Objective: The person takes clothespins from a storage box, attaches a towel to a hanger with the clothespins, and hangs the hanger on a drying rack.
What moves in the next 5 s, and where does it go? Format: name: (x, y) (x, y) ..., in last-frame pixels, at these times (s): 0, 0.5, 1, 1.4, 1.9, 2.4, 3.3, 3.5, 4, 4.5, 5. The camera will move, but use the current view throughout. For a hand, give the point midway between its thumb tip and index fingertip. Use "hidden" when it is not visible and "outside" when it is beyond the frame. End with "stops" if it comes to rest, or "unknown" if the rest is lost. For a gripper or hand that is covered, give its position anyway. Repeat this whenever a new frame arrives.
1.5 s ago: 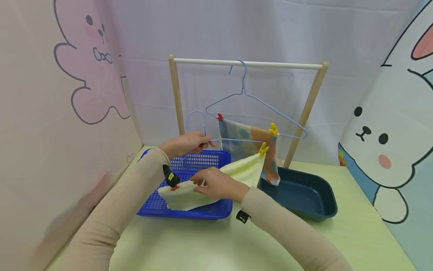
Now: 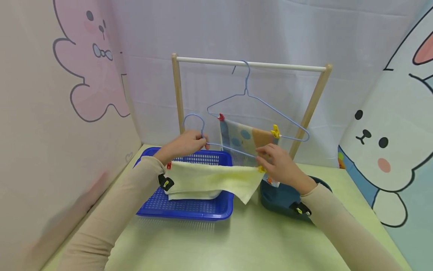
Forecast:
light blue wire hanger: (210, 153) (212, 152) (214, 151) (217, 149) (222, 144) (228, 135) (226, 117) (226, 115) (223, 108) (222, 102) (219, 102)
pale yellow towel with clothespins: (212, 181) (214, 181) (218, 182) (222, 183) (228, 181) (233, 176) (233, 158) (233, 157) (230, 151) (229, 146) (228, 146)
left hand: (200, 145) (208, 143) (210, 142) (208, 141) (208, 135) (213, 126) (214, 103) (213, 102) (211, 96) (212, 88) (212, 88)
right hand: (254, 156) (251, 160) (254, 159) (258, 158) (265, 156) (270, 151) (266, 137) (263, 135) (258, 126) (254, 119) (249, 118)

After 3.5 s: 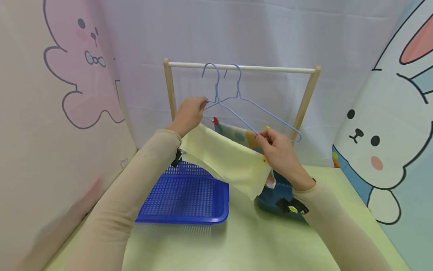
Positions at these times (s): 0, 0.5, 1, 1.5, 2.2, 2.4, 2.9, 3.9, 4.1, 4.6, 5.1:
light blue wire hanger: (218, 118) (215, 111) (214, 105) (212, 105) (211, 103) (209, 103) (208, 105) (206, 114) stops
pale yellow towel with clothespins: (226, 159) (223, 154) (223, 148) (222, 149) (221, 146) (220, 146) (219, 147) (218, 153) (217, 153) (215, 152) (213, 150)
left hand: (206, 105) (204, 99) (204, 92) (204, 91) (204, 88) (203, 88) (202, 91) (200, 100) (200, 100) (199, 98) (197, 97)
right hand: (255, 137) (249, 128) (246, 121) (241, 120) (239, 118) (238, 117) (237, 118) (234, 125) (233, 125) (232, 127) (234, 129)

